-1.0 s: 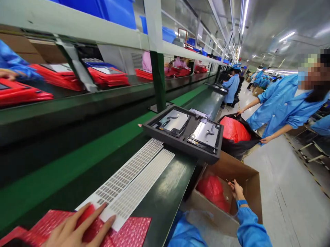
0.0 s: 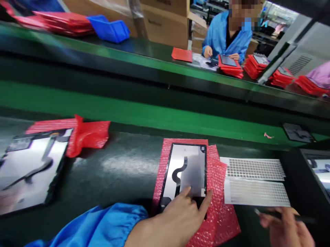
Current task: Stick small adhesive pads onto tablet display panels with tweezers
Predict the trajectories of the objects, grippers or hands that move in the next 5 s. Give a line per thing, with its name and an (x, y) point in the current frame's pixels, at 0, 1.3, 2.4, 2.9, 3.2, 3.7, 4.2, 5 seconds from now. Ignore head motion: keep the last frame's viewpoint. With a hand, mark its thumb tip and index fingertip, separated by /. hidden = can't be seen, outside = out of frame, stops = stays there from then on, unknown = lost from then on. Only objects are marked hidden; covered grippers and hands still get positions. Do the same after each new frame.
black tweezers: hidden (220, 161) (268, 180) (249, 176) (245, 174) (246, 166) (249, 178) (248, 176)
left hand: (192, 222)/(212, 195) (206, 199)/(205, 174) unknown

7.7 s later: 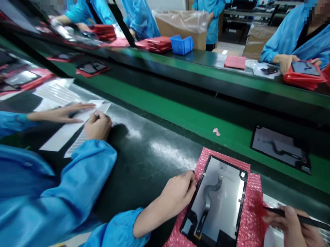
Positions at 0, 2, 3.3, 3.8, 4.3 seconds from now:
black tweezers: hidden (276, 212) (304, 217) (302, 217) (324, 239)
tablet display panel: (217, 202) (239, 123) stops
red bubble wrap sleeve: (212, 200) (234, 123) stops
tablet display panel: (281, 149) (241, 135) (230, 205) (224, 206) (232, 211)
left hand: (193, 181)/(192, 188) (229, 123)/(225, 123) outside/(270, 230) outside/(268, 227) (258, 242)/(258, 220)

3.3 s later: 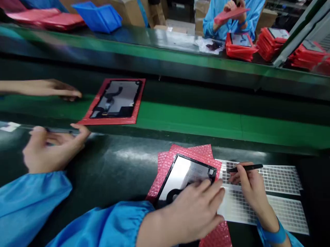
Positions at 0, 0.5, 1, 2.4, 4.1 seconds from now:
black tweezers: (245, 168) (245, 168) (252, 179) (229, 194) (222, 182)
tablet display panel: (185, 185) (184, 188) (182, 191) (181, 199) (169, 189)
left hand: (222, 214)/(221, 191) (217, 212)/(222, 188) (200, 209)/(206, 188) (195, 238)/(208, 207) (39, 140)/(90, 119)
right hand: (237, 165)/(236, 167) (235, 166)/(236, 168) (244, 173)/(241, 177) (222, 190)/(220, 193) (211, 177)/(211, 181)

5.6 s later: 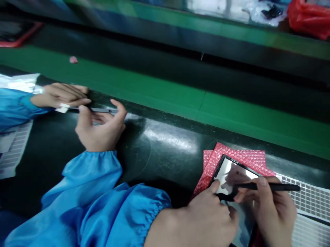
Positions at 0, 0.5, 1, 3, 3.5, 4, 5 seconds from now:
black tweezers: (267, 187) outside (319, 205) hidden outside outside (304, 194)
tablet display panel: (233, 196) (212, 194) (243, 104) (106, 118) stops
red bubble wrap sleeve: (229, 191) (222, 209) (247, 111) (108, 113) stops
tablet display panel: hidden hidden outside outside (253, 216) (219, 187) (218, 188)
left hand: (83, 105)/(130, 106) (218, 208)/(207, 204) (277, 93)/(264, 92) unknown
right hand: (258, 177)/(252, 183) (326, 201)/(306, 196) outside/(297, 192) unknown

